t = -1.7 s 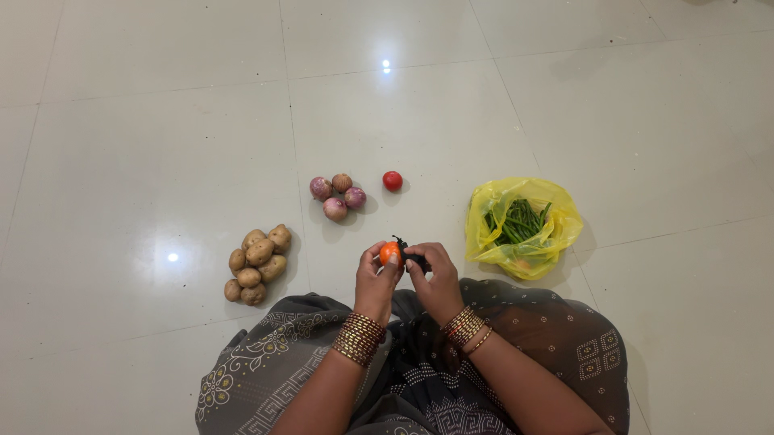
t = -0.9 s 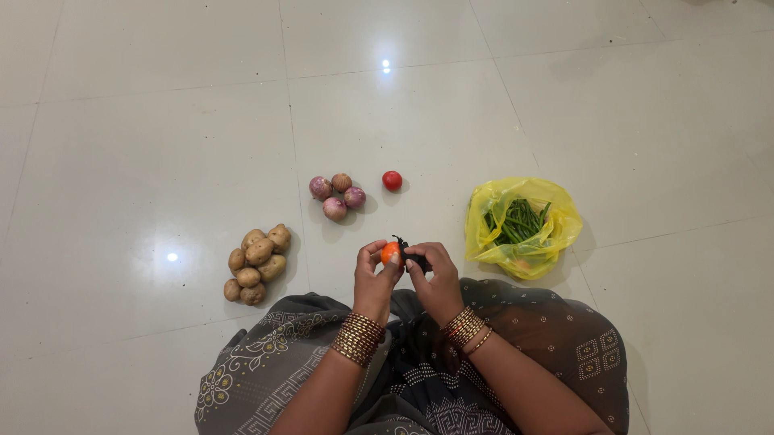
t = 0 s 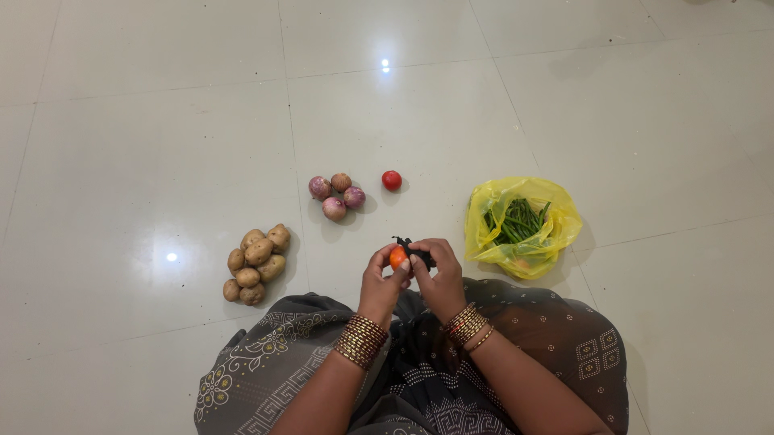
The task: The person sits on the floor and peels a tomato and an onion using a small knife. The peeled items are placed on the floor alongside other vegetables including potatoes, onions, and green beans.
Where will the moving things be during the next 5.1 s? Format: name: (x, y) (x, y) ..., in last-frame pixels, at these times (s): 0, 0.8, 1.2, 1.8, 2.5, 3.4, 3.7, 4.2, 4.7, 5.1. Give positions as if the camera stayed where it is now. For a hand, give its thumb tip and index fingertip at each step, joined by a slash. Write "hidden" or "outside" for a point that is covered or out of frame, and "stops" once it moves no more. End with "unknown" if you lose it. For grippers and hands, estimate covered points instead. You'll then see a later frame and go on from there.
left hand: (407, 262)/(400, 246) (408, 261)/(399, 246) (391, 251)/(383, 239) (395, 255)/(385, 241) (394, 254)/(387, 246) (395, 257)/(387, 240) (403, 261)/(397, 246) (398, 257)/(393, 248) (392, 253)/(384, 244) (405, 259)/(399, 249)

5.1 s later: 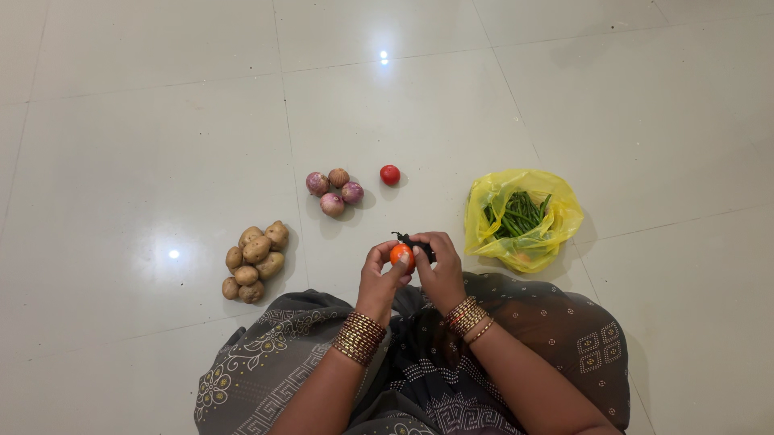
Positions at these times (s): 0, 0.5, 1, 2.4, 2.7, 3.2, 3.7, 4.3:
left hand: (404, 256)/(399, 245) (396, 252)/(390, 243) (386, 248)/(383, 241) (387, 248)/(386, 242) (402, 256)/(402, 250) (395, 256)/(385, 240) (389, 252)/(383, 245) (396, 254)/(391, 245)
right hand: (417, 250)/(415, 238) (408, 258)/(408, 246) (407, 260)/(405, 248) (407, 259)/(406, 247) (414, 254)/(412, 242) (406, 262)/(405, 249) (407, 257)/(407, 245) (414, 252)/(411, 241)

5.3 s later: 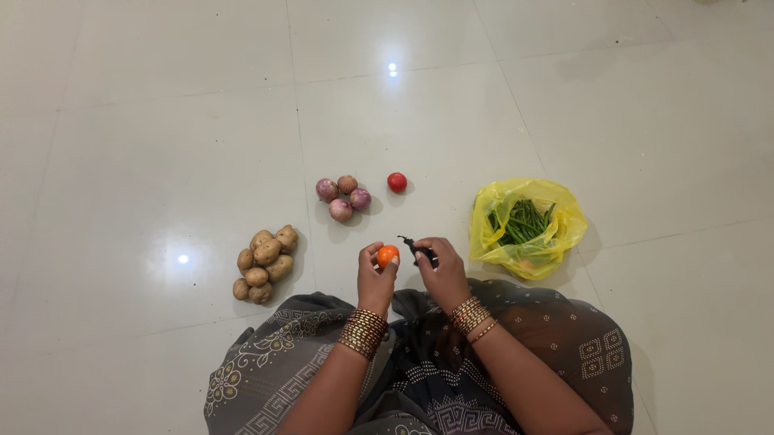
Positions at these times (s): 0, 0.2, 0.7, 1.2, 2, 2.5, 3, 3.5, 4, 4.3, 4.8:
orange-red tomato: (388, 255) (390, 256) (396, 248) (406, 199) stops
small black cloth scrap: (421, 250) (431, 246) (428, 247) (429, 243) (422, 247) (452, 248) (494, 250) (618, 217) hidden hidden hidden
left hand: (396, 259)/(382, 246) (398, 261)/(384, 243) (401, 256)/(397, 236) (411, 212)/(416, 196) (399, 232)/(396, 205) (351, 321)/(338, 297) (288, 373)/(284, 371) (236, 394)/(235, 396) (313, 380)/(300, 369) (368, 357)/(362, 348) (387, 351)/(381, 346)
right hand: (420, 256)/(419, 246) (433, 251)/(429, 241) (417, 290)/(429, 241) (417, 288)/(428, 239) (410, 292)/(420, 243) (415, 268)/(412, 261) (485, 259)/(489, 249) (612, 222)/(603, 213) (522, 207)/(520, 195) (534, 213)/(538, 202) (543, 207)/(556, 210)

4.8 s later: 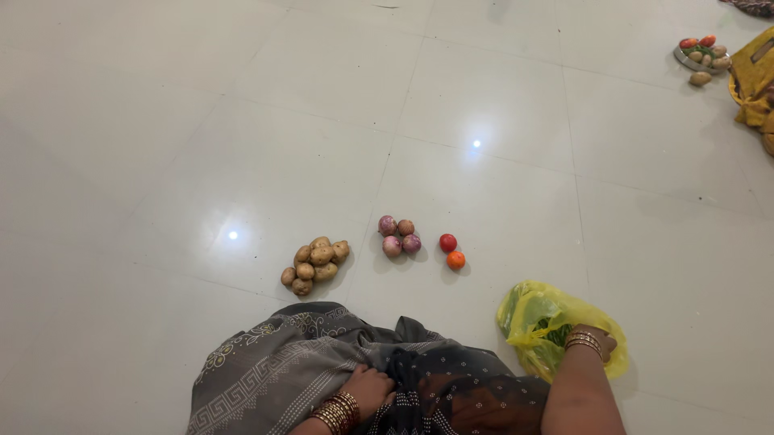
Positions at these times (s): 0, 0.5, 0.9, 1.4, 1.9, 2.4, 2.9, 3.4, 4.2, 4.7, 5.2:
small black cloth scrap: hidden hidden hidden (483, 344) (444, 353) (411, 353) (418, 339) (423, 333) (411, 334) (415, 330) (420, 332)
pale pink onion: hidden hidden (565, 335) (468, 345) (431, 348) (400, 351) (399, 328) (404, 323) (398, 321) (403, 325) (410, 334)
left hand: (394, 397)/(388, 391) (398, 388)/(396, 372) (421, 390)/(416, 352) (437, 402)/(429, 392) (415, 354)/(416, 345) (403, 346)/(403, 336) (399, 323)/(402, 311) (402, 325)/(404, 312) (400, 325)/(398, 312) (403, 323)/(403, 315) (412, 334)/(411, 323)
right hand: (591, 323)/(604, 332) (567, 336)/(588, 336) (553, 335)/(591, 329) (457, 350)/(472, 335) (423, 354)/(438, 335) (412, 360)/(409, 336) (415, 347)/(416, 333) (425, 338)/(425, 323) (414, 345)/(413, 330) (421, 341)/(419, 324) (426, 340)/(424, 324)

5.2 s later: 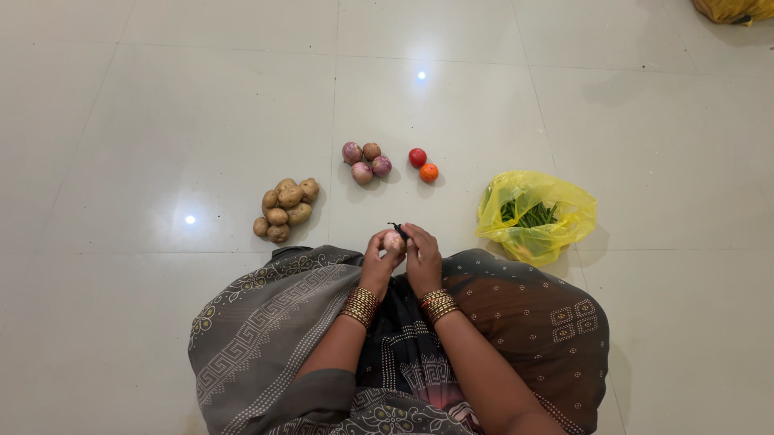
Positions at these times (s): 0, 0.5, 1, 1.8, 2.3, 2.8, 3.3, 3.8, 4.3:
pale pink onion: (393, 242) (393, 242) (387, 238) (396, 243) (389, 239) (379, 235) (379, 236) (387, 239) (393, 242)

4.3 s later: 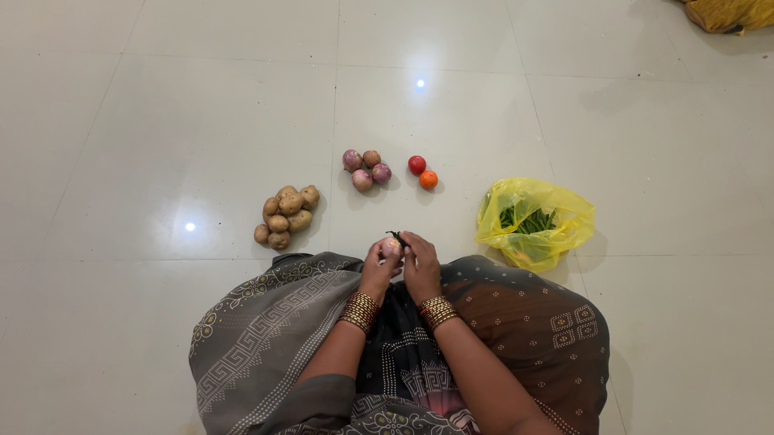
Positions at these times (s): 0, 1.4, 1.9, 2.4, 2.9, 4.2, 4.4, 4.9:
small black cloth scrap: (400, 240) (396, 244) (405, 243) (405, 244) (397, 248) (403, 245) (413, 237) (416, 232)
left hand: (396, 248)/(391, 241) (387, 244)/(380, 240) (397, 250)/(391, 240) (397, 249)/(392, 242) (385, 244)/(381, 240) (390, 245)/(384, 236) (401, 246)/(397, 232) (402, 244)/(397, 226)
right hand: (408, 249)/(403, 234) (402, 252)/(396, 236) (408, 249)/(408, 237) (408, 249)/(407, 238) (400, 254)/(399, 243) (403, 251)/(403, 238) (412, 242)/(412, 230) (421, 239)/(410, 221)

